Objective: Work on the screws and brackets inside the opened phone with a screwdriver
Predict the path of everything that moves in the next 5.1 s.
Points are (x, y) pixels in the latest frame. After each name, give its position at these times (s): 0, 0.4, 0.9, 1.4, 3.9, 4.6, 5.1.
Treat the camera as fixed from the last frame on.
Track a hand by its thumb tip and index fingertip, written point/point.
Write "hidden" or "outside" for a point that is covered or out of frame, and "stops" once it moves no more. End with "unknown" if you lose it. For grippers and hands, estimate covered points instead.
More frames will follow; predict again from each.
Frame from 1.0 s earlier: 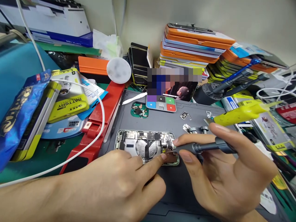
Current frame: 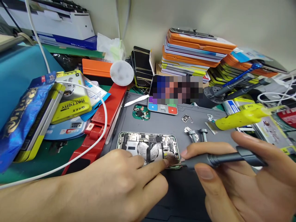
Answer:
grey precision screwdriver: (220, 160) (206, 163) (202, 162) (201, 160) (206, 157) (197, 154) (190, 154)
left hand: (156, 185)/(152, 186) (154, 186)/(151, 189) (154, 187)/(152, 187) (154, 185)/(150, 188) (155, 187)/(153, 187) (157, 188)/(157, 186) (168, 198)/(157, 197)
right hand: (196, 156)/(202, 141) (188, 168)/(211, 139) (185, 165)/(203, 135) (183, 166)/(204, 136) (187, 155)/(205, 133) (183, 159)/(203, 136) (192, 163)/(195, 130)

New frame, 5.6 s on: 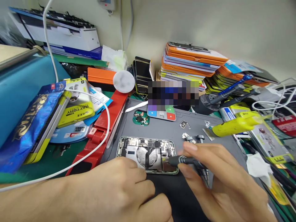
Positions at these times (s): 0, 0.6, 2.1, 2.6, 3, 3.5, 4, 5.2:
grey precision screwdriver: (183, 160) (185, 163) (220, 142) (215, 142) (213, 149) (215, 154) (210, 155) (185, 159)
left hand: (168, 218)/(148, 213) (170, 181)/(159, 187) (156, 134)/(140, 161) (165, 141)/(155, 156) (166, 157)/(162, 159) (166, 157)/(163, 161) (165, 160)/(164, 163) (150, 186)/(168, 173)
right hand: (188, 163)/(184, 145) (197, 165)/(185, 147) (223, 147)/(245, 124) (222, 144)/(232, 119) (219, 150)/(233, 122) (219, 158)/(238, 127) (215, 157)/(231, 125) (189, 173)/(185, 143)

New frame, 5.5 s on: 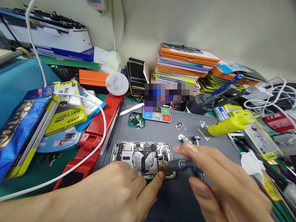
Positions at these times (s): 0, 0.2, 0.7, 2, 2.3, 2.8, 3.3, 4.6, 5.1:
grey precision screwdriver: (180, 165) (181, 166) (177, 170) (202, 137) (197, 135) (196, 133) (197, 138) (187, 147) (185, 150)
opened phone with exposed internals: (143, 160) (143, 160) (143, 160) (146, 161) (136, 155) (151, 164) (156, 166) (155, 164) (156, 167)
left hand: (148, 195)/(164, 179) (147, 196)/(161, 182) (152, 193)/(156, 186) (132, 175)/(150, 155) (134, 164)/(144, 141) (142, 206)/(165, 172) (149, 208)/(157, 185) (152, 205)/(160, 180) (155, 207)/(159, 181)
right hand: (196, 178)/(186, 142) (194, 175)/(185, 144) (178, 171)/(171, 156) (207, 129)/(206, 109) (195, 138)/(193, 117) (189, 137)/(192, 114) (186, 143)/(200, 116) (180, 150)/(179, 130) (179, 151)/(178, 131)

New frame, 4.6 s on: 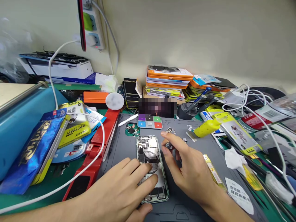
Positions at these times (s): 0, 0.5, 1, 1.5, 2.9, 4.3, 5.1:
grey precision screwdriver: (169, 146) (168, 149) (168, 147) (174, 145) (168, 146) (172, 151) (162, 153)
opened phone with exposed internals: (151, 167) (152, 169) (152, 167) (151, 167) (136, 163) (143, 159) (141, 157)
left hand: (149, 203)/(154, 179) (151, 204)/(154, 180) (150, 203)/(154, 178) (147, 200)/(151, 180) (146, 188)/(148, 158) (131, 185)/(157, 161) (136, 180)/(156, 161)
right hand: (166, 150)/(161, 133) (165, 151)/(161, 135) (165, 150)/(161, 133) (171, 150)/(175, 130) (165, 150)/(162, 132) (168, 157)/(174, 135) (162, 157)/(157, 143)

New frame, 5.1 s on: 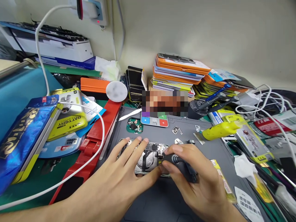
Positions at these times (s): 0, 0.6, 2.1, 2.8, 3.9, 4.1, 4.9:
grey precision screwdriver: (173, 158) (176, 158) (187, 154) (181, 157) (193, 152) (195, 157) (186, 155)
left hand: (137, 182)/(162, 164) (146, 171)/(152, 174) (148, 193)/(143, 198) (148, 195)/(142, 199) (154, 200)/(151, 200) (154, 192)/(153, 197) (148, 199)/(143, 200)
right hand: (171, 161)/(170, 147) (174, 161)/(186, 140) (182, 161)/(190, 139) (177, 161)/(184, 141) (187, 155)/(201, 130) (189, 159)/(204, 135) (180, 161)/(189, 137)

